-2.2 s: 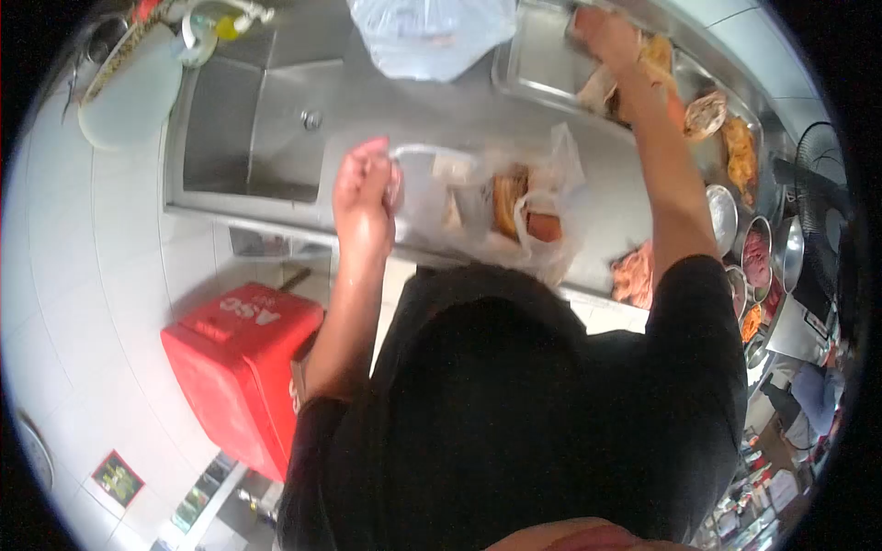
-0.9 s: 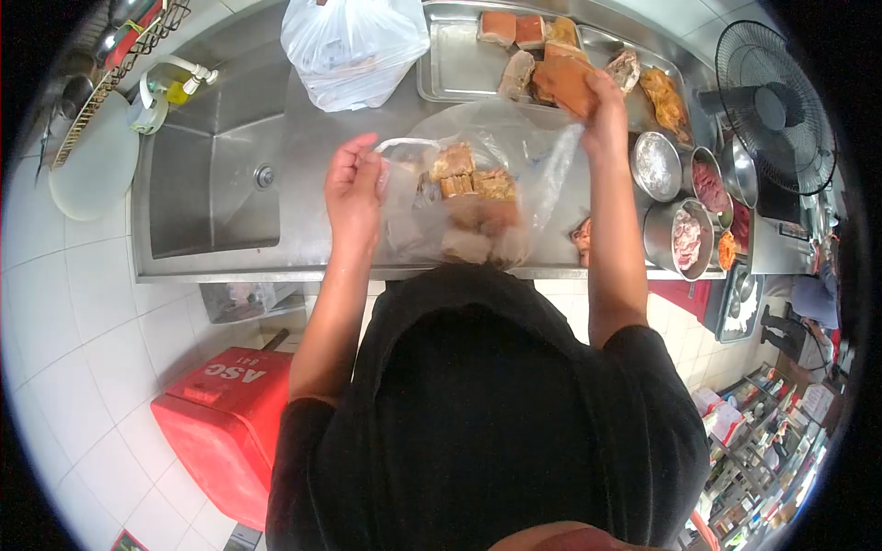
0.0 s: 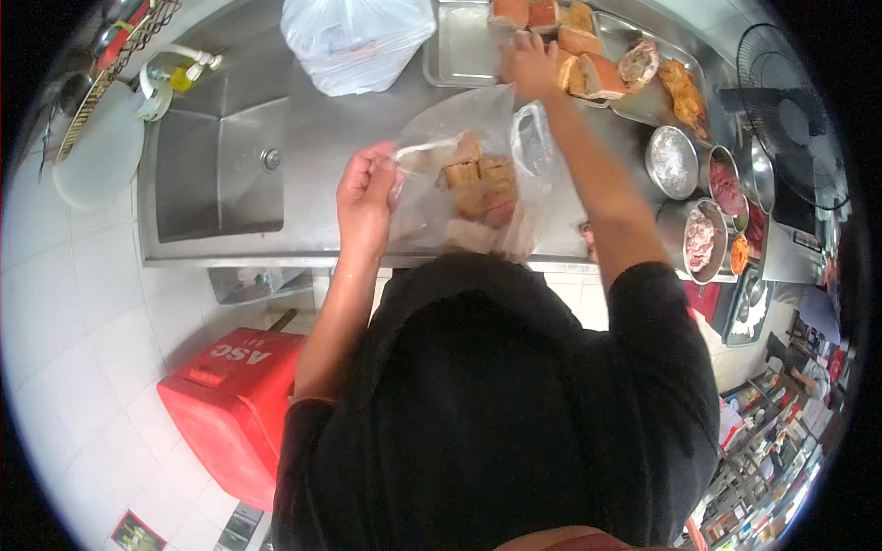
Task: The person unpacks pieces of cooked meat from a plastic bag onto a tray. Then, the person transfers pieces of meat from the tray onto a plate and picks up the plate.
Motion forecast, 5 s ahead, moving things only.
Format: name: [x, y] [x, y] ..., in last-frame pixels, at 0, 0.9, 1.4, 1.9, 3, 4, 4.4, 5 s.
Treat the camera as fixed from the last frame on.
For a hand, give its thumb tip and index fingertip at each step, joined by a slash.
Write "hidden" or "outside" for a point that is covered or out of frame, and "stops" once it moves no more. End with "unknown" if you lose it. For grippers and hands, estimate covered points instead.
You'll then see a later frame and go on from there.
clear plastic bag: [469, 176] [440, 209] [456, 202] [463, 193] [422, 181] [426, 183] [449, 159] [423, 158]
pale-sided pork piece: hidden [508, 244] [512, 242] [478, 190] [540, 28] stops
browned pork chunk: hidden hidden hidden hidden hidden [470, 184] [588, 40] [562, 3]
left hand: [385, 160]/[388, 146] [380, 199]/[381, 174] [383, 187]/[387, 166] [389, 169]/[392, 149] [334, 163]/[334, 145] [303, 184]/[299, 168] [329, 159]/[327, 143] [319, 155]/[316, 140]
right hand: [512, 60]/[508, 39] [516, 259]/[509, 226] [510, 256]/[511, 232] [485, 208]/[487, 176] [465, 97]/[455, 93] [461, 193]/[457, 152] [596, 24]/[587, 20] [546, 4]/[552, 5]

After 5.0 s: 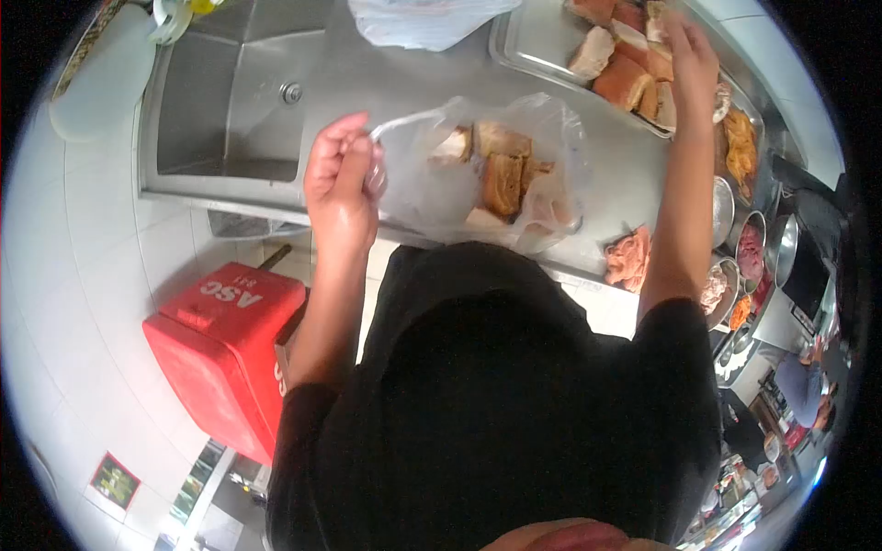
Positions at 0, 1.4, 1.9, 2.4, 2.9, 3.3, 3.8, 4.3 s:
clear plastic bag: [489, 172] [527, 232] [536, 218] [549, 188] [531, 221] [497, 241] [465, 216] [495, 171]
long golden pork piece: hidden [528, 242] [657, 42] outside outside [632, 3] stops
golden layered pork piece: [502, 185] [502, 185] [502, 185] [502, 185] [502, 185] [501, 167] [504, 205] outside
left hand: [362, 139]/[361, 117] [408, 193]/[413, 167] [417, 169]/[422, 148] [397, 164]/[394, 146] [429, 173]/[434, 139] [398, 198]/[404, 170] [349, 177]/[351, 155] [362, 162]/[362, 141]
right hand: [659, 28]/[660, 27] [528, 261]/[541, 238] [679, 32]/[695, 37] outside [527, 257]/[525, 251] [485, 188]/[507, 166] [498, 210]/[521, 161] outside

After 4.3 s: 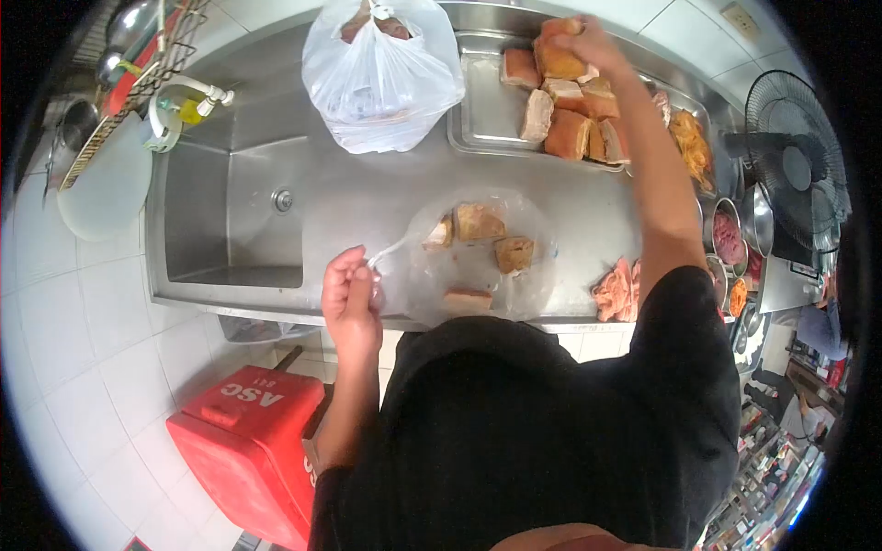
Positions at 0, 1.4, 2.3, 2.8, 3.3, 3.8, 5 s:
clear plastic bag: [469, 256] [463, 285] [486, 268] [478, 276] [473, 280] [479, 281] [485, 297]
golden layered pork piece: [561, 51] [595, 110] stops
orange pork piece with white fat: [480, 222] [500, 260] [494, 115] [500, 119] stops
rectangular pork belly slab: [469, 299] [469, 299] [469, 299] [469, 299] [463, 298] [509, 236] [546, 99]
left hand: [363, 268]/[359, 252] [355, 272]/[351, 254] [389, 275]/[387, 258] [385, 277]/[384, 260] [388, 268]/[386, 248] [371, 259]/[367, 242] [409, 256]/[407, 236]
right hand: [553, 41]/[570, 24] [519, 273]/[498, 228] [505, 133]/[513, 115] [498, 127]/[503, 118] [461, 312]/[452, 287] [515, 255]/[515, 205] [526, 285]/[524, 244]

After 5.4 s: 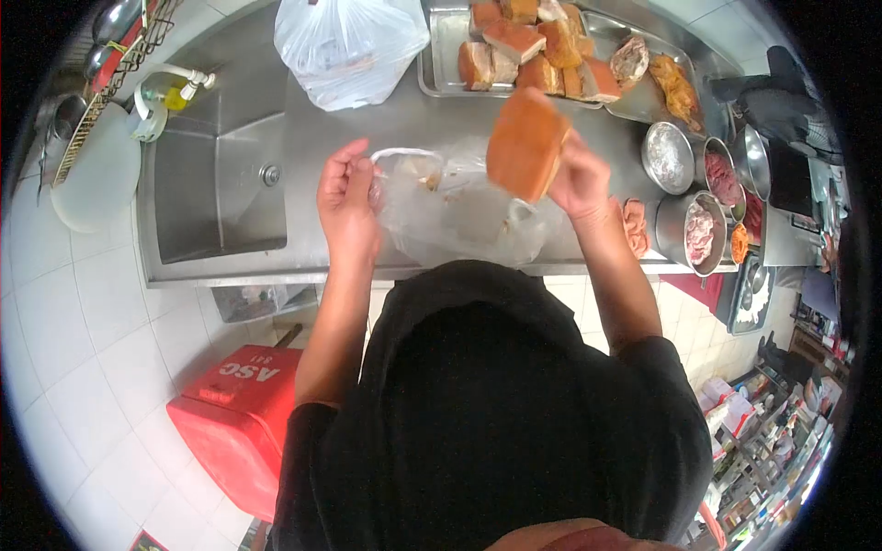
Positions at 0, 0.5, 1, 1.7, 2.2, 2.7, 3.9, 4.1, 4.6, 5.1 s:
clear plastic bag: [462, 209] [470, 197] [451, 205] [448, 208] [475, 201] [463, 185] [526, 126] [631, 10] outside outside
broad brown pork slab: [526, 145] outside outside [554, 17] stops
pale fatty pork piece: [423, 174] [423, 174] [423, 174] [459, 186] [494, 197] outside outside stops
left hand: [365, 161]/[363, 145] [360, 175]/[358, 161] [347, 179]/[345, 167] [354, 174]/[350, 160] [403, 205]/[411, 189] [388, 195]/[392, 186] [494, 169]/[499, 139] [471, 147]/[470, 113] [443, 209]/[441, 189] [433, 204]/[432, 184]
right hand: [572, 146]/[530, 99] outside [498, 46]/[487, 37] [465, 206]/[459, 174] [505, 203]/[476, 160] outside [565, 118]/[551, 106] [673, 29]/[666, 18] [590, 9]/[592, 2] [607, 11]/[615, 5]

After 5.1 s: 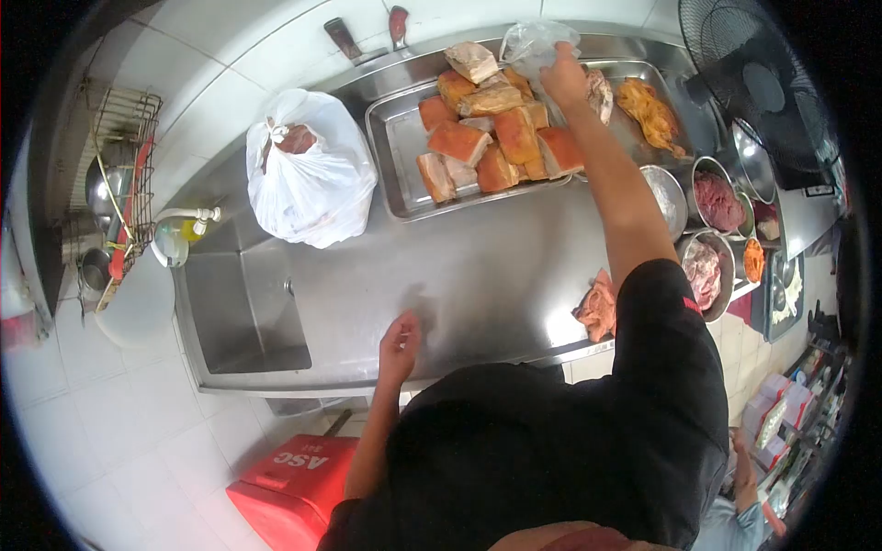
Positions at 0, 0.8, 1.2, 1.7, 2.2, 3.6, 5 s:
clear plastic bag: [537, 48] [523, 52] [527, 68] [550, 74] [550, 74] hidden hidden
left hand: [417, 332]/[413, 314] [404, 339]/[398, 322] [406, 343]/[400, 325] [473, 325]/[479, 304] [577, 435]/[594, 423] [753, 408]/[756, 409] [794, 410]/[794, 409]
right hand: [546, 64]/[553, 52] [530, 56]/[540, 40] [540, 61]/[540, 46] outside outside [739, 460]/[740, 455] [772, 461]/[770, 465]

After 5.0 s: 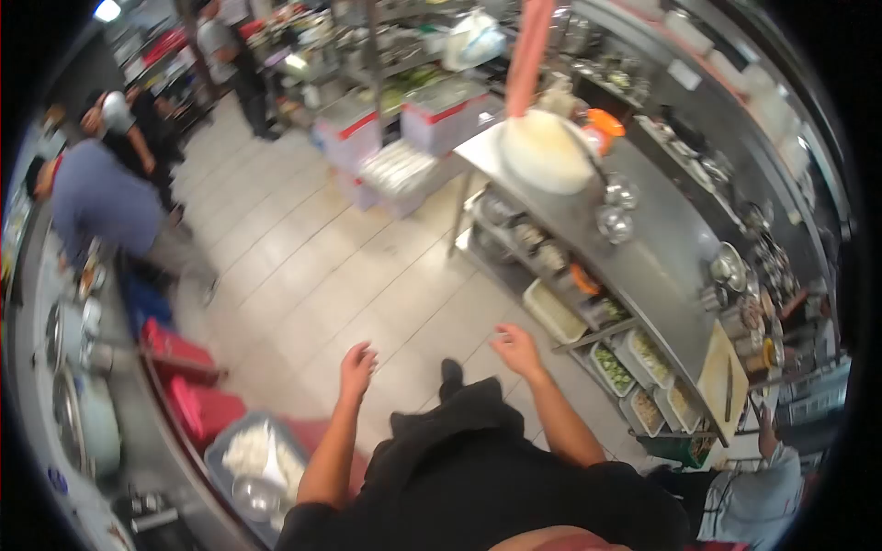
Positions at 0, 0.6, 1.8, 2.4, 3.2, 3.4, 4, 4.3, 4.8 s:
white plate: hidden outside outside [635, 4] [646, 13] [633, 47] [507, 284] [523, 518] outside
left hand: [374, 355]/[371, 344] [394, 284]/[391, 280] [451, 236]/[446, 235] unknown
right hand: [493, 342]/[498, 327] [569, 38]/[581, 23] [640, 3]/[638, 2] unknown

